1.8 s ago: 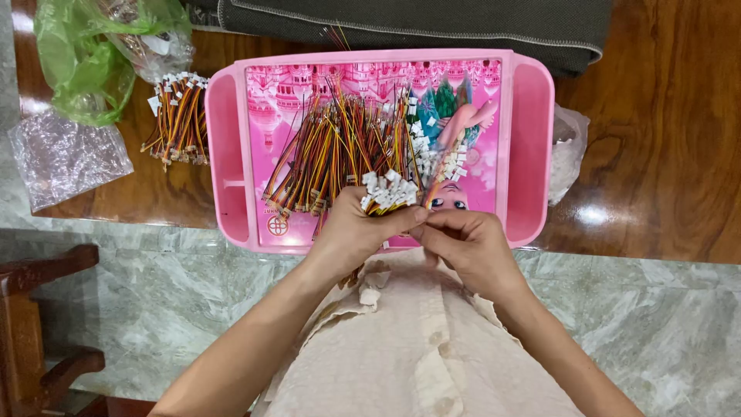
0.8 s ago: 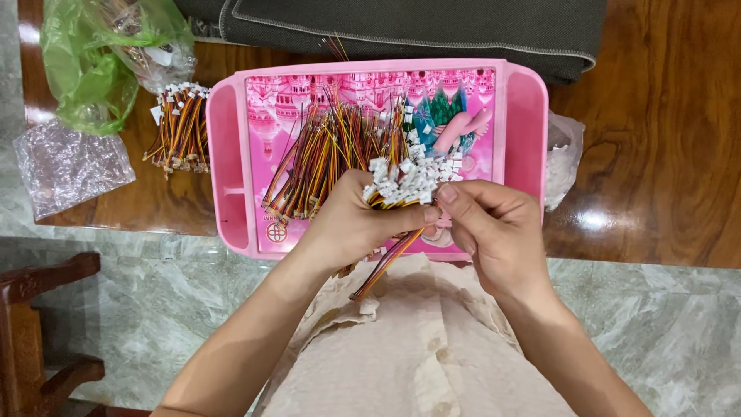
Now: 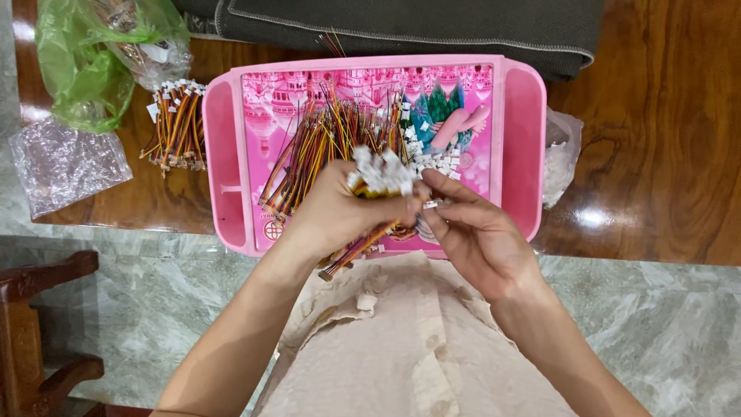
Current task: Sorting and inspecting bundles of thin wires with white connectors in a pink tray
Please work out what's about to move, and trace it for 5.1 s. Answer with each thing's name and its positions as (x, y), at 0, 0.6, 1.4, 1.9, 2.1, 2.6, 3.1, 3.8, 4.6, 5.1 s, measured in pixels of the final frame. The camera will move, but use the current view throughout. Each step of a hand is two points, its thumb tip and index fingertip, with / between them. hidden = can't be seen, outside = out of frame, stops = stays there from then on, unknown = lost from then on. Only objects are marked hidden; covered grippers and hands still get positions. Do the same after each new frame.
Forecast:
bundle of wires with white connectors: (373, 185) (389, 202) (394, 201) (391, 202) (392, 203) (393, 199) (393, 198) (395, 198) (392, 203) (393, 195)
left hand: (427, 203)/(419, 202) (439, 233)/(428, 220) (424, 235)/(410, 224) (414, 237)/(399, 230) (418, 237)/(402, 231) (412, 230)/(399, 231) (411, 233)/(400, 223) (404, 233)/(397, 227) (408, 227)/(394, 228) (407, 218)/(399, 222)
right hand: (439, 214)/(426, 177) (437, 211)/(429, 202) (441, 227)/(432, 208) (439, 228)/(432, 209) (439, 227)/(432, 208) (437, 227)/(430, 211) (437, 230)/(431, 214) (437, 229)/(431, 217) (425, 218)/(422, 207) (421, 218)/(418, 208)

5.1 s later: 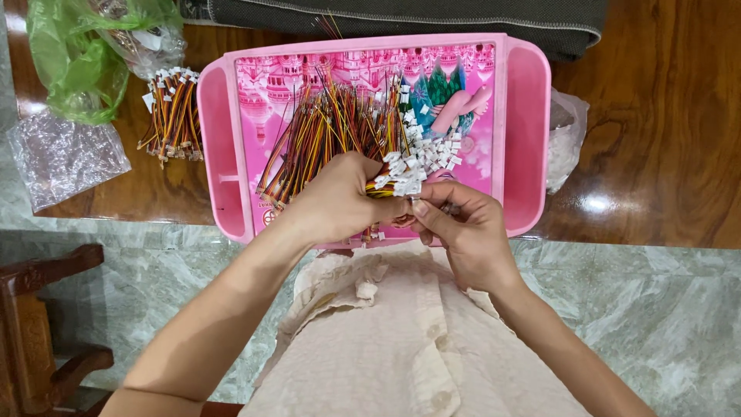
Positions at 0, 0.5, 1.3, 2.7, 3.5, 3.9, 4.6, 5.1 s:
bundle of wires with white connectors: (389, 182) (335, 165) (375, 180) (353, 142) (380, 165) (384, 174) (397, 183) (397, 185)
red-yellow wire lead: hidden (406, 151) (415, 155) (408, 177) (371, 226) (378, 222) (385, 230) (377, 232)
left hand: (403, 206)/(395, 210) (369, 162)/(376, 170) (419, 182)/(416, 186) (410, 119)/(413, 115) (437, 181)/(428, 183) (424, 205)/(416, 207) (439, 212)/(432, 209) (417, 223)/(408, 223)
right hand: (418, 206)/(415, 195) (412, 187)/(419, 180) (426, 192)/(424, 213) (411, 259)/(400, 244) (465, 185)/(443, 143) (460, 192)/(446, 170) (441, 211)/(439, 186) (449, 211)/(441, 194)

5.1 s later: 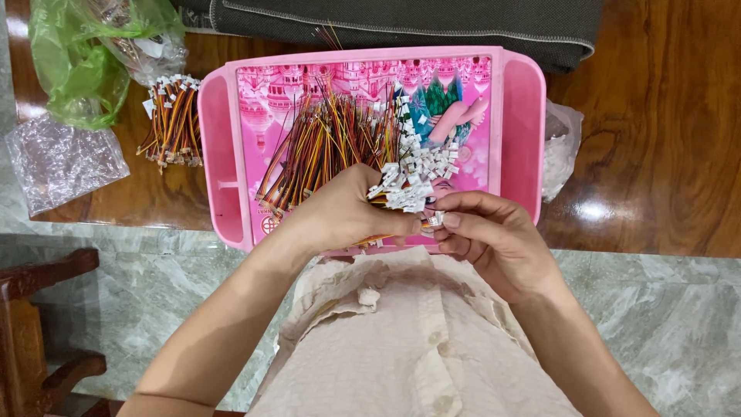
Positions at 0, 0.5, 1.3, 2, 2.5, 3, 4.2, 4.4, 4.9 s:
bundle of wires with white connectors: (396, 192) (394, 185) (400, 181) (404, 187) (398, 189) (370, 177) (364, 183) (357, 187) (348, 159)
red-yellow wire lead: hidden hidden hidden hidden hidden hidden (413, 189) (424, 207) (397, 182)
left hand: (416, 230)/(407, 230) (413, 223)/(401, 218) (410, 217)/(402, 201) (406, 214)/(401, 205) (403, 213)/(400, 202) (391, 189)/(395, 181) (403, 183)/(398, 189) (399, 184)/(391, 191) (394, 151)/(386, 143)
right hand: (447, 219)/(439, 201) (441, 215)/(436, 200) (436, 214)/(434, 200) (432, 208)/(430, 199) (421, 213)/(421, 201) (418, 198)/(418, 189) (415, 231)/(412, 248) (430, 239)/(426, 251) (394, 256)/(389, 260)

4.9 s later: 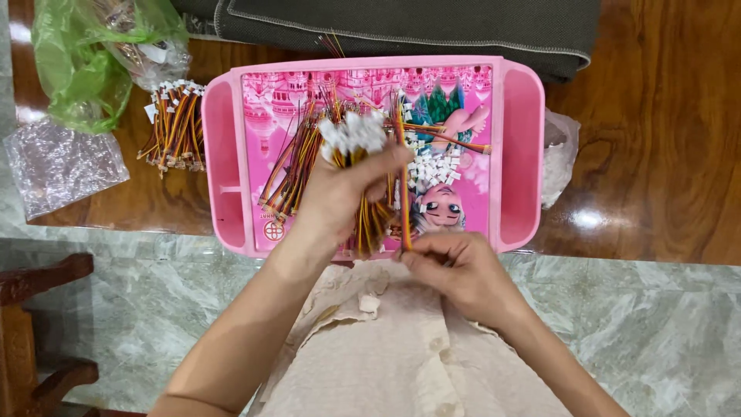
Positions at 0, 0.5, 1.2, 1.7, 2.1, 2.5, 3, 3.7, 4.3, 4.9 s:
bundle of wires with white connectors: (357, 162) (400, 188) (394, 184) (394, 189) (402, 199) (401, 202) (403, 197) (407, 202) (411, 202) (414, 207)
red-yellow wire lead: (404, 185) (391, 245) (387, 242) (374, 243) (382, 252) (385, 249) (373, 246) hidden hidden hidden
left hand: (402, 155)/(394, 147) (448, 206)/(439, 207) (447, 192)/(439, 194) (434, 217)/(430, 213) (444, 231)/(440, 228) (440, 229)/(434, 235) (426, 241)/(421, 233) (424, 238)/(413, 235) (423, 238)/(407, 234) (420, 235)/(414, 231)
right hand: (400, 259)/(395, 263) (453, 195)/(450, 187) (445, 185)/(437, 183) (456, 197)/(444, 183) (452, 201)/(442, 197) (441, 223)/(438, 202) (453, 232)/(445, 215) (451, 233)/(444, 217) (443, 230)/(440, 216) (445, 231)/(440, 221)

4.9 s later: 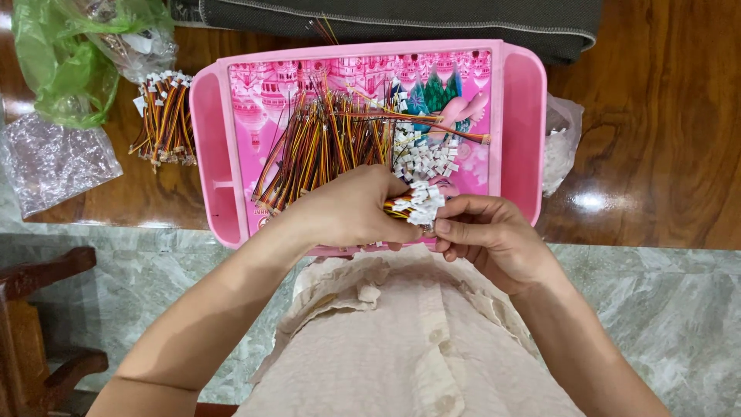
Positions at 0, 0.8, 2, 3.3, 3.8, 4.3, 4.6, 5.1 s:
bundle of wires with white connectors: (408, 205) (396, 184) (394, 185) (357, 179) (347, 181) (376, 184) (339, 142) (396, 174)
red-yellow wire lead: (432, 124) (432, 124) (432, 124) (416, 155) stops
red-yellow wire lead: hidden hidden hidden (415, 161) (391, 195) (418, 129) (394, 157) (411, 231)
left hand: (414, 235)/(408, 230) (414, 212)/(401, 214) (398, 203)/(399, 199) (390, 150)/(393, 156) (381, 153)/(389, 154) (430, 193)/(423, 189) (384, 110)/(384, 117) (455, 199)/(443, 202)
right hand: (440, 228)/(435, 217) (427, 208)/(426, 197) (414, 207)/(415, 198) (447, 199)/(443, 194) (414, 258)/(420, 249) (418, 209)/(422, 202) (410, 232)/(414, 225) (458, 163)/(449, 165)

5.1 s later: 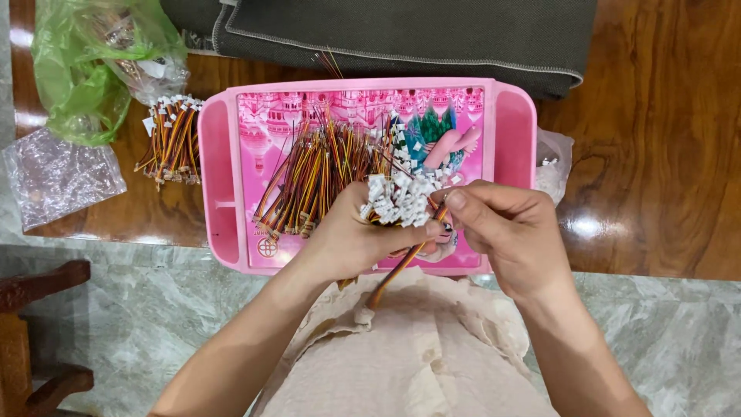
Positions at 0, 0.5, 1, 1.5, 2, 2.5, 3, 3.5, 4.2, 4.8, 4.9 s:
bundle of wires with white connectors: (391, 206) (384, 196) (346, 172) (377, 206) (389, 211) (393, 211) (396, 210) (398, 206) (398, 211) (388, 210) (392, 210)
red-yellow wire lead: (405, 259) (388, 254) (372, 234) (374, 255) (378, 257) (357, 262) (354, 257) (355, 253) hidden hidden hidden
left hand: (447, 231)/(436, 233) (438, 215)/(428, 219) (402, 171)/(402, 171) (424, 235)/(422, 218) (435, 245)/(429, 235) (423, 243)/(418, 234) (421, 247)/(418, 235) (420, 243)/(417, 228) (407, 249)/(400, 232) (403, 230)/(400, 235) (404, 232)/(396, 233)
right hand: (451, 195)/(443, 197) (459, 190)/(445, 165) (448, 216)/(437, 196) (441, 205)/(426, 200) (436, 227)/(427, 212) (445, 240)/(436, 225) (440, 243)/(432, 228) (434, 247)/(430, 234) (431, 246)/(427, 235) (424, 232)/(422, 221) (419, 231)/(418, 220)

